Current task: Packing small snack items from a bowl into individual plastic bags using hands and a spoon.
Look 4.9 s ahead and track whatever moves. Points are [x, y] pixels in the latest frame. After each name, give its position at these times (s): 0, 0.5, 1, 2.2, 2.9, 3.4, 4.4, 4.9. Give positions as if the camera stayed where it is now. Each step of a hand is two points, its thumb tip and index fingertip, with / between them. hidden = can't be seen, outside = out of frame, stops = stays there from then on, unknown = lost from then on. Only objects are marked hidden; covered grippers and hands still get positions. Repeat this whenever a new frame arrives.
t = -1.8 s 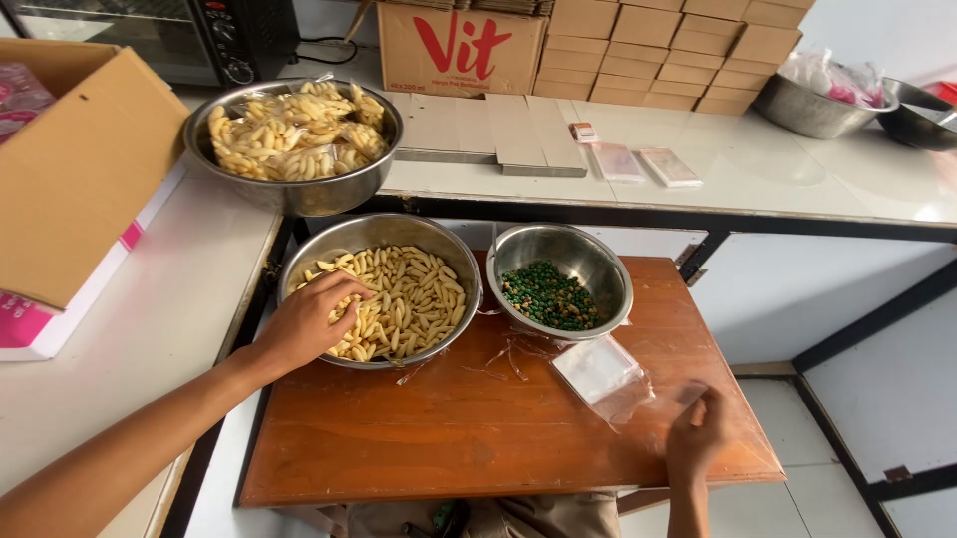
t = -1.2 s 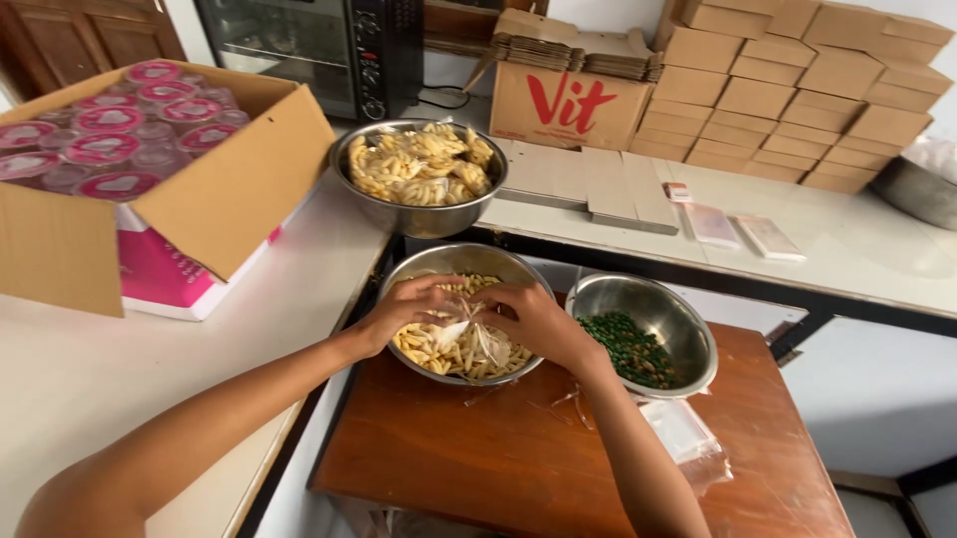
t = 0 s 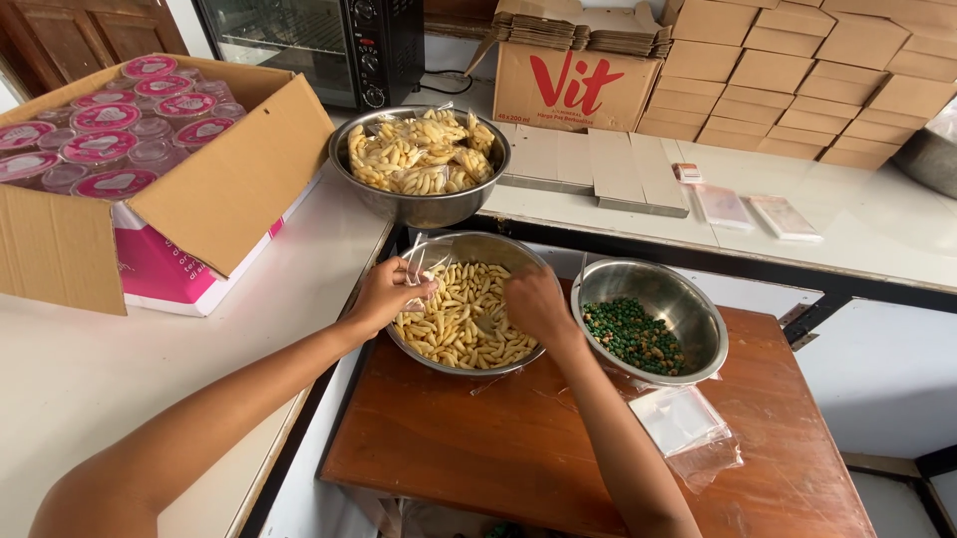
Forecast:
small clear plastic bag: [420, 279] [419, 289] [432, 315] [438, 307] [437, 268] [428, 279] stops
metal spoon: [501, 314] [481, 310] [501, 279] [489, 261] [512, 286] [487, 309] [516, 247] [487, 327]
left hand: [435, 287]/[421, 273] [430, 300]/[420, 281] [450, 327]/[447, 303] [449, 316]/[456, 299] [447, 290]/[447, 257] [444, 284]/[443, 277] [452, 302]/[444, 290] [444, 297]/[434, 284]
right hand: [517, 299]/[519, 308] [512, 296]/[504, 300] [540, 265]/[535, 270] [529, 253]/[514, 256] [544, 283]/[538, 280] [499, 305]/[487, 311] [562, 246]/[545, 242] [498, 316]/[487, 325]

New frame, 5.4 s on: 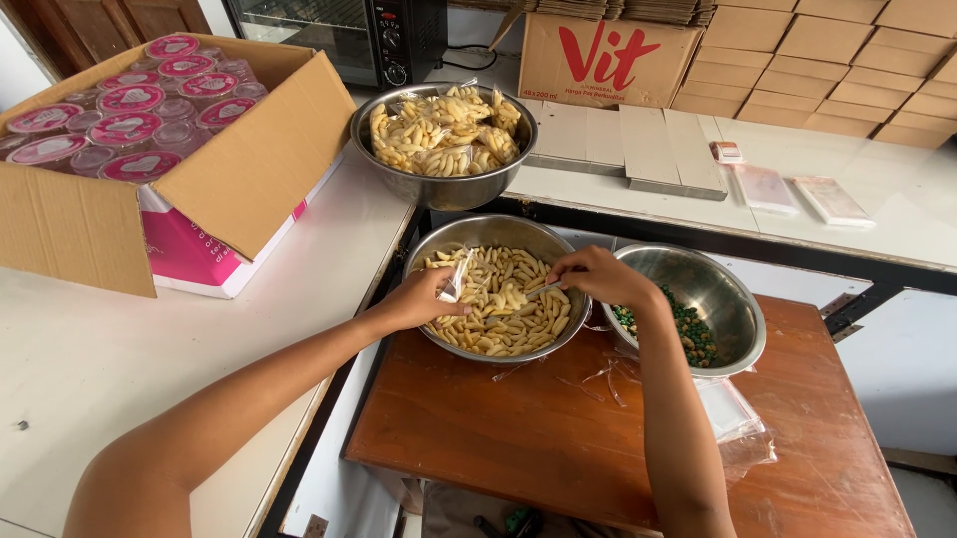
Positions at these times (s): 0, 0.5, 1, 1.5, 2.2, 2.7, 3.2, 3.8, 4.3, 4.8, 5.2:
small clear plastic bag: [453, 284] [459, 298] [457, 270] [446, 256] [452, 265] [454, 288] [463, 282] [447, 262] [459, 275] [454, 261] [449, 261]
metal spoon: [538, 287] [513, 264] [526, 226] [536, 221] [525, 317] [534, 300] [534, 227] [502, 314] [534, 285] [490, 291] [508, 286]
left hand: [464, 301]/[454, 284] [480, 319]/[481, 300] [476, 301]/[474, 270] [461, 270]/[455, 255] [460, 276]/[455, 272] [475, 307]/[475, 292] [476, 303]/[475, 284] [463, 268]/[456, 263] [464, 289]/[456, 273] [475, 276]/[465, 263] [469, 272]/[458, 260]
right hand: [560, 285]/[548, 289] [547, 255]/[533, 258] [572, 221]/[541, 222] [587, 220]/[560, 222] [560, 290]/[548, 308] [573, 283]/[556, 293] [561, 230]/[545, 232] [509, 306]/[508, 311] [561, 273]/[554, 277] [511, 285]/[507, 290] [529, 281]/[525, 281]

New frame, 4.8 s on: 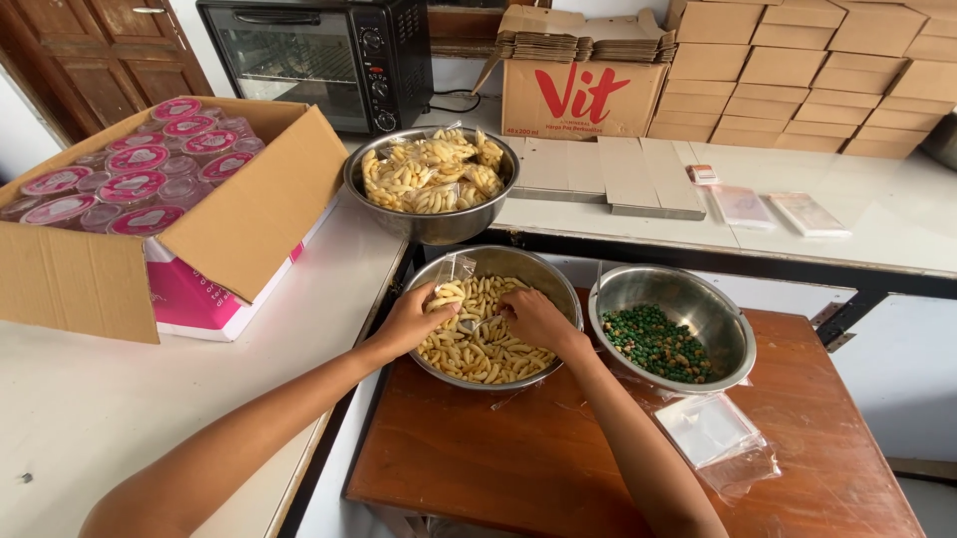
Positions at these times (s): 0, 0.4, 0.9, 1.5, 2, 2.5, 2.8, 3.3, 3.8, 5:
small clear plastic bag: [447, 291] [442, 291] [463, 319] [459, 309] [465, 315] [468, 317] [464, 320] [462, 315] [454, 319] [437, 295]
metal spoon: [484, 318] [502, 313] [527, 283] [503, 271] [506, 279] [499, 283] [494, 285] [499, 278] [495, 280] [529, 306]
left hand: [467, 304]/[458, 293] [462, 301]/[452, 290] [473, 334]/[474, 322] [467, 330]/[466, 301] [471, 331]/[478, 304] [473, 336]/[479, 312] [470, 349]/[475, 313] [472, 334]/[476, 312] [467, 318]/[473, 312] [442, 279]/[444, 282]
right hand: [504, 312]/[501, 317] [520, 306]/[517, 307] [561, 280]/[553, 278] [533, 264]/[518, 267] [528, 255]/[514, 264] [511, 264]/[512, 295] [518, 261]/[507, 280] [520, 257]/[507, 271] [517, 257]/[507, 272] [530, 283]/[524, 285]

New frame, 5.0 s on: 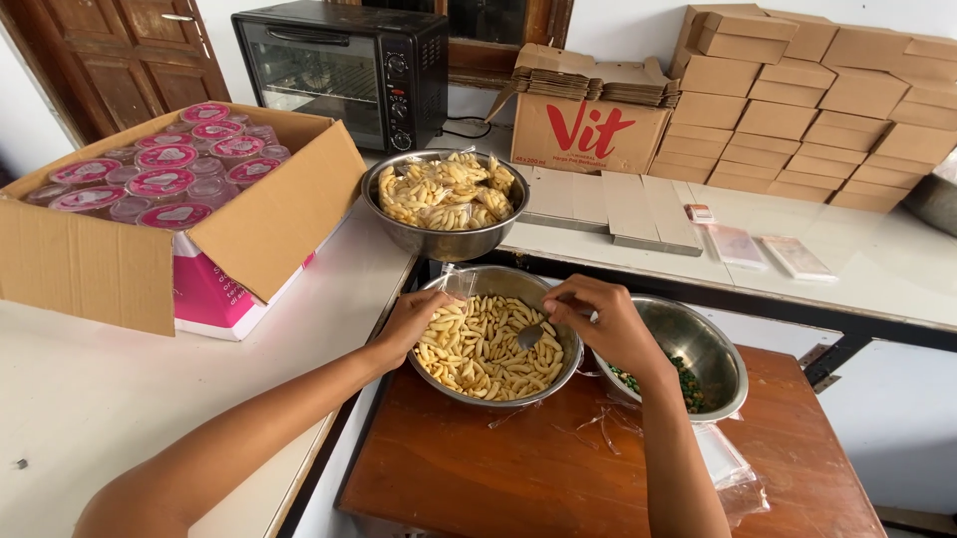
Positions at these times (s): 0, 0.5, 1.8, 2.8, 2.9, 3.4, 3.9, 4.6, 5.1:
small clear plastic bag: [449, 309] [447, 307] [484, 321] [476, 318] [475, 319] [474, 318] [473, 321] [482, 321] [500, 323]
metal spoon: [543, 324] [506, 354] [495, 398] stops
left hand: [455, 294]/[456, 298] [460, 291]/[462, 288] [469, 303]/[471, 294] [484, 343]/[480, 316] [483, 344]/[478, 317] [481, 318]/[482, 302] [471, 302]/[473, 298] [469, 305]/[469, 297] [469, 302]/[470, 289]
right hand: [547, 302]/[541, 303] [512, 337]/[504, 342] [503, 305]/[501, 305] [494, 309]/[495, 299] [492, 312]/[491, 299] [491, 309]/[489, 304] [488, 310]/[488, 306] [499, 304]/[499, 296] [518, 300]/[518, 292]

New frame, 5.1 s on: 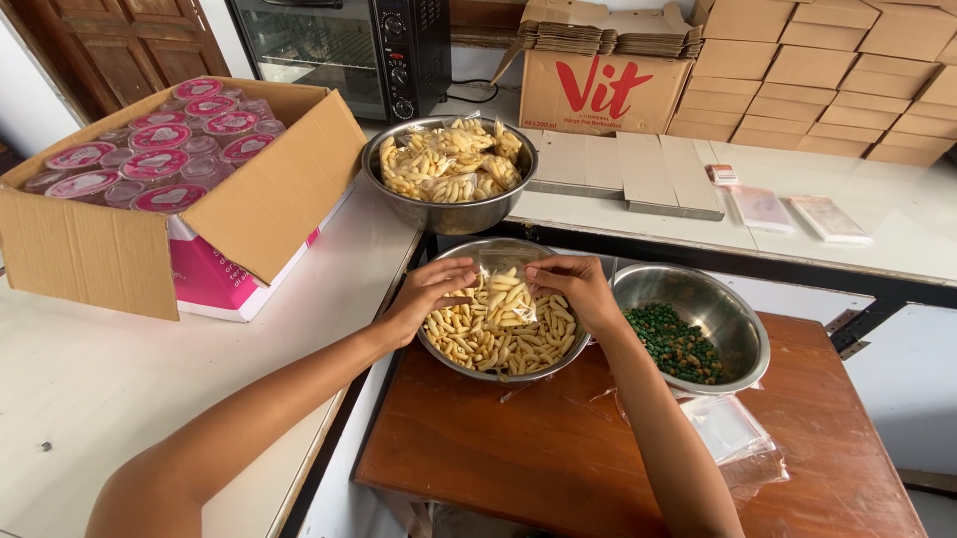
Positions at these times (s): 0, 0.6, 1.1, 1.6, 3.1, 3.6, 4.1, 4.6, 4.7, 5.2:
small clear plastic bag: [505, 296] [475, 303] [473, 314] [477, 318] [470, 315] [470, 320] [474, 321] [471, 320] [470, 331] [484, 326]
thin clear peel-off strip: hidden hidden [480, 289] [513, 277] [623, 381] [698, 398] [638, 400] [620, 386] [624, 403] hidden
left hand: [473, 275]/[474, 262] [475, 279]/[480, 270] [480, 295]/[489, 288] [478, 293]/[483, 287] [480, 297]/[484, 289] [481, 298]/[486, 292] [485, 300]/[489, 295] [481, 301]/[485, 296] [482, 302]/[486, 297] [479, 294]/[482, 286]
right hand: [524, 272]/[524, 264] [490, 288]/[489, 286] [488, 289]/[487, 295] [540, 256]/[541, 257] [642, 378]/[636, 377] [739, 398]/[728, 397] [638, 427]/[665, 422] [623, 437]/[633, 412] [631, 421]/[657, 424] [519, 332]/[529, 309]

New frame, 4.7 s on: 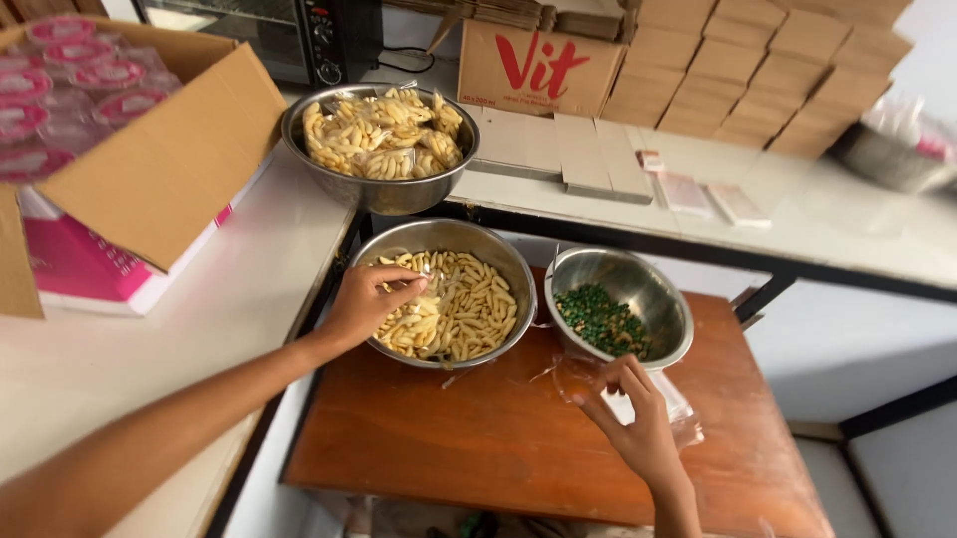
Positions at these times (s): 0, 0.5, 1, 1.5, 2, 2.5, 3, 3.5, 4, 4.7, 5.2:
small clear plastic bag: [416, 311] [431, 305] [428, 299] [437, 296] [441, 295] [446, 296] [453, 297] [454, 306] [453, 299] [447, 295] [442, 286]
left hand: [428, 281]/[432, 275] [425, 272]/[428, 263] [419, 269]/[423, 252] [424, 271]/[426, 263] [424, 276]/[424, 262] [425, 278]/[427, 260] [432, 280]/[435, 270] [429, 286]/[434, 286] [424, 288]/[435, 285] [440, 296]/[436, 278] [429, 280]/[427, 266]
right hand: [575, 392]/[599, 393] [467, 311]/[476, 286] [451, 285]/[450, 280] [462, 272]/[461, 273] [461, 270]/[457, 261] [463, 271]/[460, 259] [472, 268]/[470, 267] [474, 275]/[468, 282] [469, 281]/[466, 273] [456, 289]/[463, 255] [457, 275]/[451, 270]

